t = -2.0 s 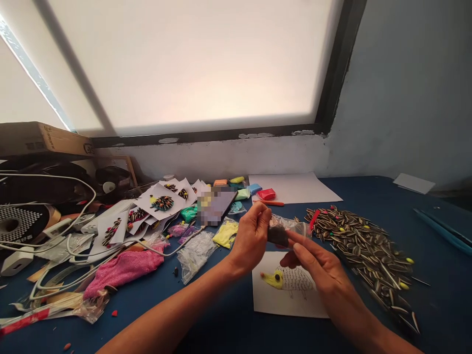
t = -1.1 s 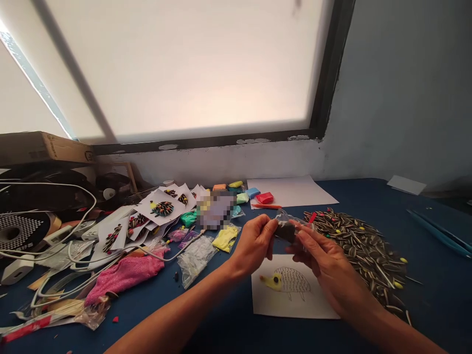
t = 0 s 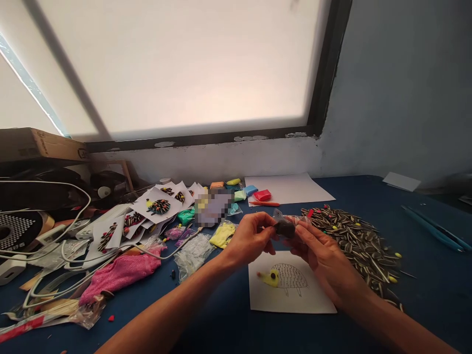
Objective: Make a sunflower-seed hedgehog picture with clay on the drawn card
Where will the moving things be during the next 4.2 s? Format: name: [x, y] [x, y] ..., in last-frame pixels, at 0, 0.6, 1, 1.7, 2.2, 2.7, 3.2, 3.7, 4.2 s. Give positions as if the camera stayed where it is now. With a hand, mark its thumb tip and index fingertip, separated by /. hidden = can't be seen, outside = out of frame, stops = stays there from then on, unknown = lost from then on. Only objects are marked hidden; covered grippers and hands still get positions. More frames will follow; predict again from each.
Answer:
small clear plastic bag: [291, 223] [282, 223] [282, 227] [287, 230] [286, 231] [284, 228] [284, 227] [282, 227] [277, 223]
left hand: [277, 229]/[278, 230] [272, 220]/[269, 224] [273, 221]/[271, 226] [282, 230]/[276, 232] [291, 234]/[279, 232] [287, 224]/[277, 231] [282, 219]/[274, 229] [283, 224]/[277, 224] [271, 214]/[269, 217]
right hand: [294, 225]/[285, 219] [292, 230]/[282, 222] [286, 233]/[278, 226] [282, 237]/[277, 230] [284, 237]/[275, 228] [284, 235]/[277, 231] [288, 231]/[283, 231] [282, 239]/[278, 235] [287, 232]/[287, 233]

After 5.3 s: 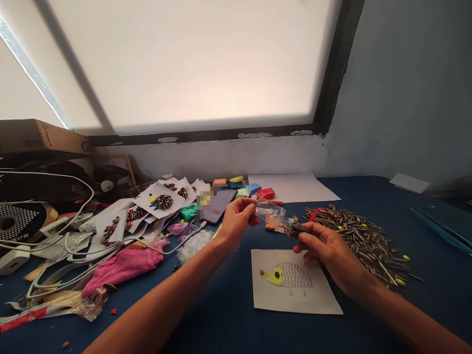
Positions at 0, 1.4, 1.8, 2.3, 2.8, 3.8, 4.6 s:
dark gray clay lump: [296, 228] [300, 239] [297, 239] [297, 250] [294, 251] [293, 247] [303, 267]
left hand: [257, 205]/[258, 204] [311, 250]/[306, 248] [310, 247]/[295, 242] [308, 245]/[296, 238] [307, 257]/[289, 236] [307, 261]/[295, 257] [300, 270]/[303, 280]
right hand: [294, 231]/[294, 232] [297, 239]/[303, 249] [296, 242]/[302, 249] [298, 245]/[297, 249] [297, 249]/[288, 250] [300, 246]/[299, 255] [294, 253]/[294, 264]

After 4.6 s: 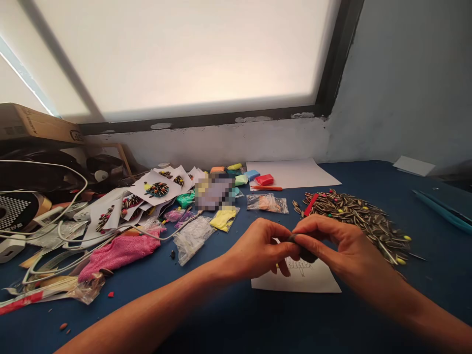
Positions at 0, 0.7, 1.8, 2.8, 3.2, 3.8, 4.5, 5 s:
dark gray clay lump: [302, 248] [307, 240] [305, 240] [301, 232] [303, 231] [297, 227] [297, 234] [298, 229]
left hand: [299, 252]/[303, 261] [310, 245]/[316, 253] [313, 245]/[308, 246] [310, 240]/[305, 241] [319, 243]/[307, 240] [308, 230]/[301, 228] [303, 223]/[294, 240] [306, 228]/[301, 231]
right hand: [293, 234]/[293, 245] [299, 225]/[299, 240] [305, 221]/[304, 238] [304, 219]/[301, 233] [302, 221]/[304, 234] [297, 234]/[305, 246] [300, 226]/[304, 244] [301, 225]/[309, 240]

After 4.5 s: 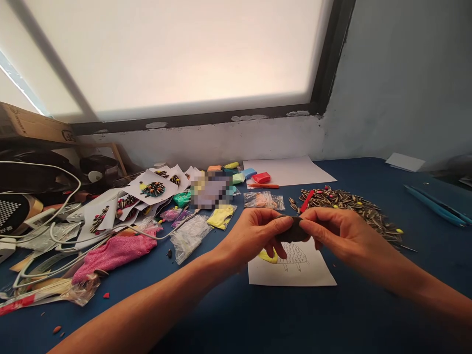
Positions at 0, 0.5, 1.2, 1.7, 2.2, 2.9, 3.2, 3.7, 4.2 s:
dark gray clay lump: [293, 229] [294, 224] [290, 220] [292, 221] [298, 229] [294, 250] [292, 249] [292, 224] [303, 231]
left hand: [298, 218]/[290, 235] [301, 223]/[297, 226] [294, 219]/[290, 227] [296, 221]/[292, 220] [299, 230]/[296, 225] [271, 265]/[279, 229] [270, 269]/[278, 236] [288, 230]/[291, 235] [297, 230]/[297, 221]
right hand: [296, 221]/[300, 239] [297, 220]/[304, 234] [294, 224]/[299, 234] [294, 228]/[297, 236] [295, 217]/[301, 235] [290, 238]/[293, 248] [290, 239]/[296, 250] [297, 217]/[298, 226] [296, 220]/[295, 224]

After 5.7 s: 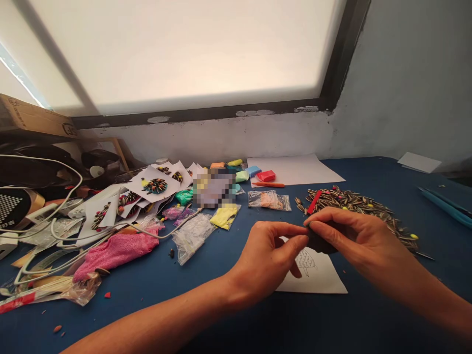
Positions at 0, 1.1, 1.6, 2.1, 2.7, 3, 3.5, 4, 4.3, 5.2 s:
dark gray clay lump: [319, 239] [311, 241] [305, 236] [307, 232] [303, 253] [298, 254] [295, 256] stops
left hand: [313, 238]/[318, 239] [308, 226]/[305, 238] [308, 233]/[300, 226] [310, 239]/[298, 221] [270, 257]/[279, 233] [273, 270]/[280, 237] [272, 268]/[281, 238] [273, 268]/[286, 237] [273, 269]/[288, 244] [274, 239]/[278, 242]
right hand: [309, 225]/[303, 230] [308, 231]/[301, 233] [305, 231]/[307, 244] [306, 224]/[309, 241] [294, 235]/[300, 255] [291, 236]/[296, 255] [291, 240]/[293, 254] [292, 241]/[290, 247] [294, 241]/[287, 245] [294, 261]/[280, 245]

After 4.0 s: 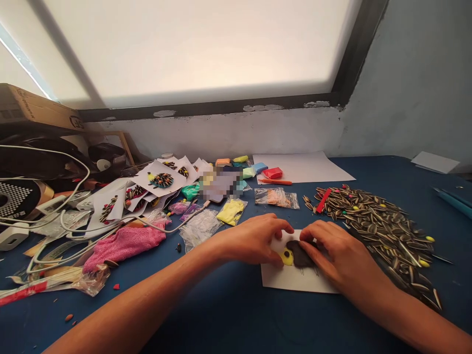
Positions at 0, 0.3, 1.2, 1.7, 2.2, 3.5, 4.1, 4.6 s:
left hand: [282, 266]/[295, 235] [282, 267]/[297, 243] [283, 237]/[287, 240] [284, 232]/[290, 238] [305, 290]/[309, 235] [308, 288]/[318, 250] stops
right hand: [301, 240]/[299, 246] [304, 239]/[296, 244] [305, 260]/[289, 244] [336, 254]/[309, 240] [340, 256]/[310, 242] [346, 263]/[316, 253] [364, 279]/[325, 258] [360, 278]/[322, 260]

